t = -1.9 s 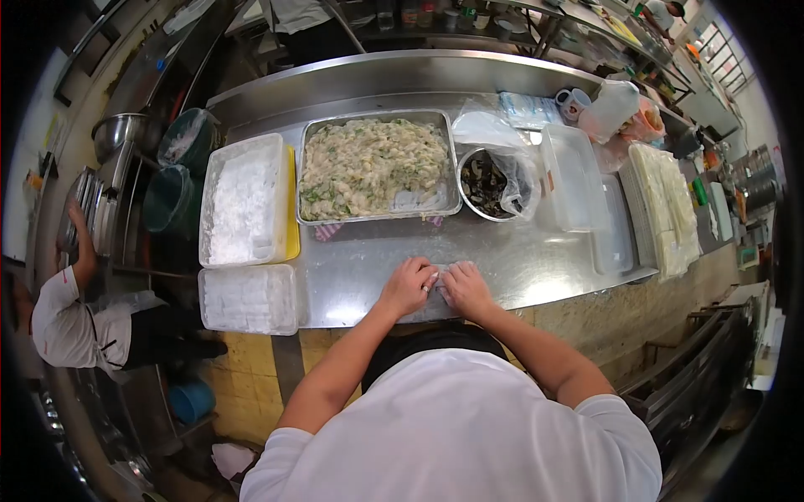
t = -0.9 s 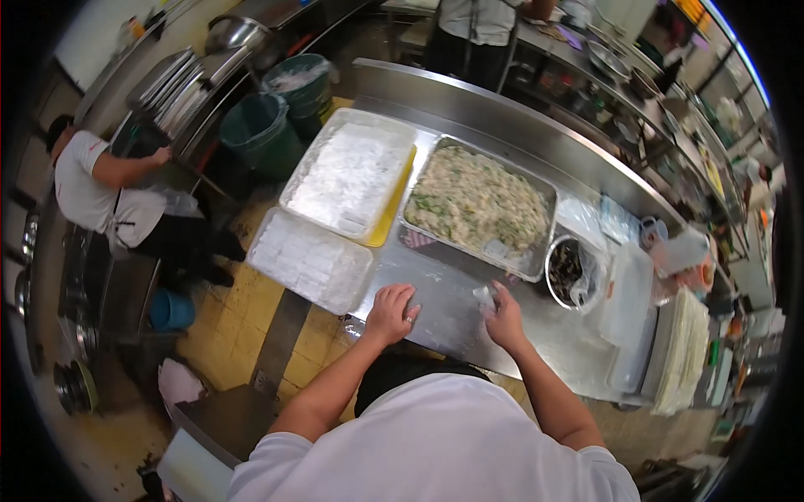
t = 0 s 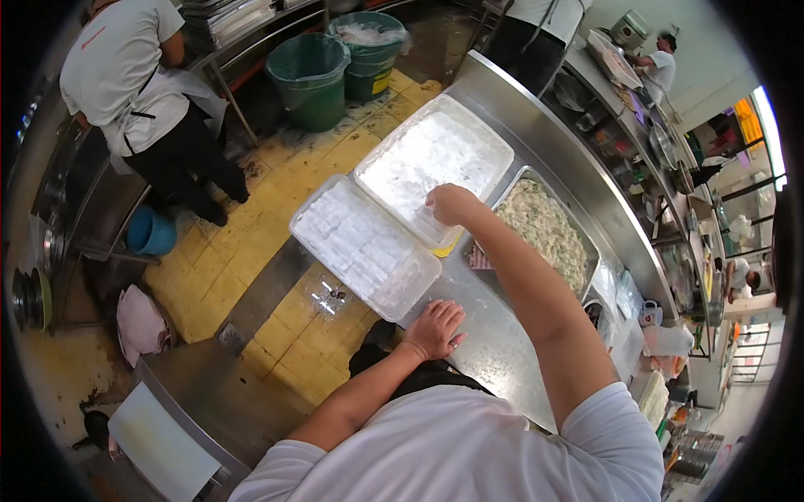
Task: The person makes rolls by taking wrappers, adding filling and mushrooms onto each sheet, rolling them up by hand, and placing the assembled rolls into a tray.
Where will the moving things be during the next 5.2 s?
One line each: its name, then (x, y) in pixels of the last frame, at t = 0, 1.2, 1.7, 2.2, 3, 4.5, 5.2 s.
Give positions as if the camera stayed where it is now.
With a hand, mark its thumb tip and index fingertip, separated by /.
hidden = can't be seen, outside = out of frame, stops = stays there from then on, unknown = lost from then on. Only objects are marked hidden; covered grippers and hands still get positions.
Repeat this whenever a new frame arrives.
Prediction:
round white wrapper (roll): hidden (617, 299) (613, 292) (622, 309) (511, 343) (513, 341) (524, 358)
left hand: (462, 335)/(462, 314) (485, 350)/(489, 329) (486, 351)/(490, 331) (485, 353)/(490, 331) (483, 360)/(489, 356) (487, 358)/(495, 341) (482, 368)/(496, 349)
right hand: (437, 208)/(427, 203) (607, 315)/(608, 309) (611, 316)/(612, 314) (618, 333)/(619, 333) (504, 379)/(509, 379) (510, 378)/(516, 368) (524, 395)/(526, 393)

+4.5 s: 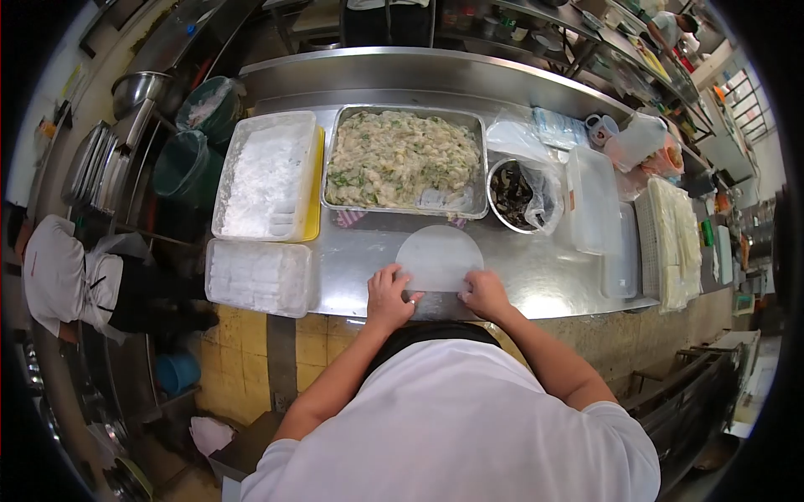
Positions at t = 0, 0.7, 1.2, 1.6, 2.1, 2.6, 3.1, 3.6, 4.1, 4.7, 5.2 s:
round white wrapper (roll): (438, 260) (467, 267) (465, 271) (462, 269) (460, 266) stops
left hand: (415, 293)/(409, 274) (417, 305)/(412, 282) (445, 305)/(440, 296) (456, 316)/(460, 297) (441, 310)/(442, 299) (436, 294)/(433, 289) stops
right hand: (462, 296)/(464, 282) (489, 303)/(491, 300) (491, 307)/(493, 303) (493, 297)/(499, 294) (498, 305)/(504, 282) (466, 180)/(458, 176) (457, 201)/(461, 198) (439, 205)/(443, 203) (420, 199)/(421, 200) (424, 205)/(427, 205) (416, 199)/(413, 197)

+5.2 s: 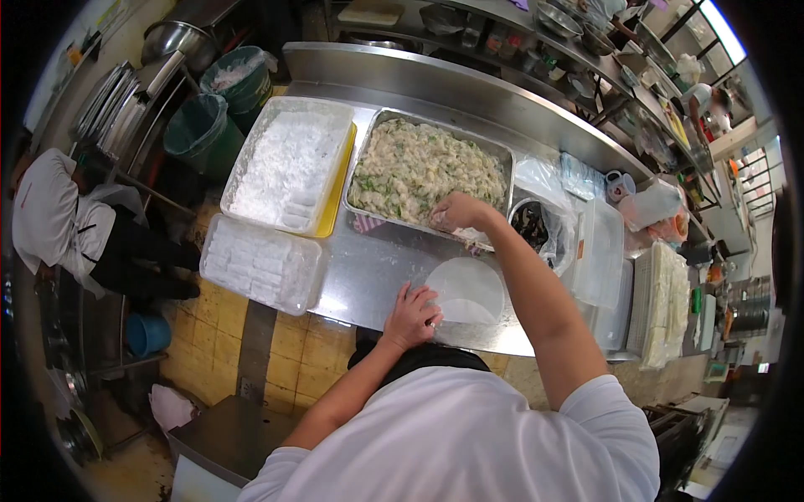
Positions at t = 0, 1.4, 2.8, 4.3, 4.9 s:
portion of filling: (438, 218) (451, 215) (455, 309) stops
right hand: (439, 220)/(434, 217) (447, 218)/(436, 217) (472, 315)/(470, 311) (519, 283)/(515, 284) (484, 247)/(482, 237)

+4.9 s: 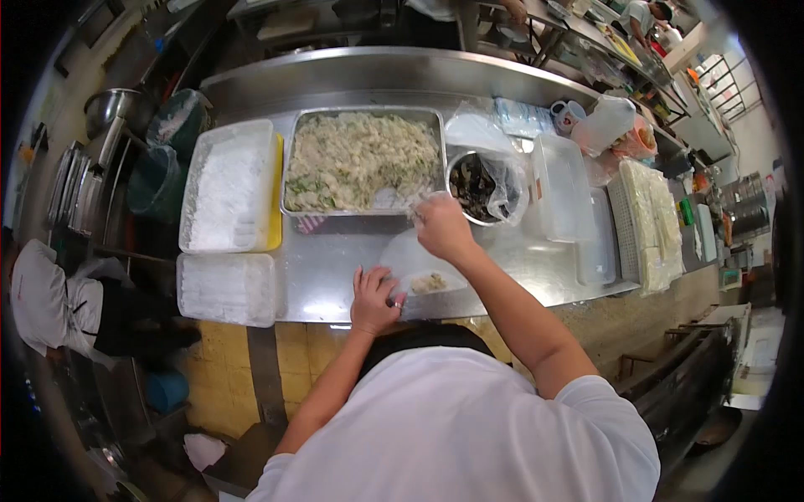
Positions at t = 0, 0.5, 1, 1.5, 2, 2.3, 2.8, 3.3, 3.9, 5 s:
dark mushroom slice: hidden hidden hidden (458, 221) (425, 282) (423, 282) (431, 281) (431, 281) (432, 280) hidden
left hand: (401, 296)/(395, 282) (403, 295)/(396, 273) (404, 294)/(394, 271) (403, 293)/(393, 273) (401, 296)/(393, 276) (401, 295)/(394, 275) (401, 295)/(394, 275) (388, 274)/(376, 264) (408, 293)/(400, 296) (430, 308)/(431, 274)
right hand: (420, 212)/(417, 203) (473, 183)/(462, 170) (468, 178)/(461, 170) (458, 227)/(454, 218) (434, 284)/(431, 281) (428, 287)/(427, 282) (416, 243)/(426, 202) (455, 270)/(463, 268) (450, 288)/(453, 285) (441, 298)/(435, 283)

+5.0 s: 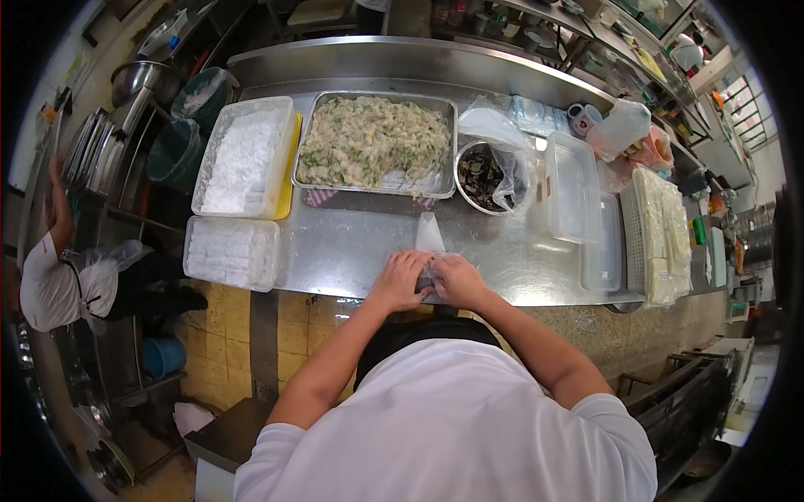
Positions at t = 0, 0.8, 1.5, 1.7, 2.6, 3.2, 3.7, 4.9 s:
round white wrapper (roll): (430, 246) (437, 272) (438, 267) (438, 263) (440, 264) (439, 262) (441, 264) (438, 248)
left hand: (426, 290)/(430, 256) (429, 292)/(432, 283) (428, 282)/(432, 271) (430, 271)/(433, 260) (430, 279)/(437, 261) (431, 278)/(437, 260) (430, 278)/(437, 262) (432, 254)/(434, 243)
right hand: (438, 282)/(434, 265) (445, 295)/(444, 283) (446, 286)/(447, 277) (447, 278)/(447, 268) (434, 214)/(431, 197) (399, 186)/(379, 188) (459, 256)/(438, 238) (445, 262)/(444, 245)

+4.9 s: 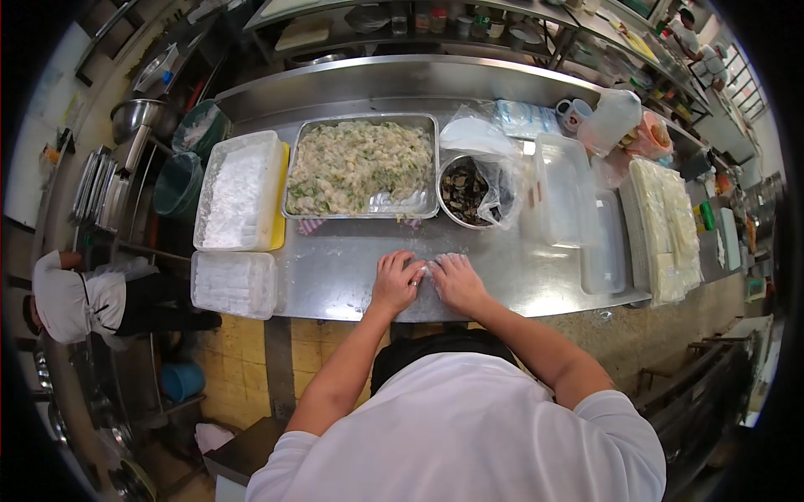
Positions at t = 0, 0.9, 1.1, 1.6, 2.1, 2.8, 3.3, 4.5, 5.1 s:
round white wrapper (roll): (426, 267) (416, 256) (361, 228) (245, 197) (253, 208) (252, 215) stops
round white wrapper: hidden hidden hidden hidden hidden hidden (475, 132) (424, 277) (423, 279)
left hand: (420, 274)/(421, 262) (367, 279)/(358, 266) (329, 273)/(317, 260) (323, 282)/(309, 265) (320, 283)/(307, 266) (362, 287)/(354, 268) (435, 299)/(430, 275) (398, 311)/(409, 301) (404, 312)/(401, 305)
right hand: (435, 281)/(432, 264) (421, 265)/(419, 246) (361, 235)/(359, 223) (241, 203)/(242, 196) (249, 208)/(253, 204) (429, 213)/(431, 210) (483, 158)/(481, 154) (439, 314)/(438, 307) (443, 311)/(448, 308)

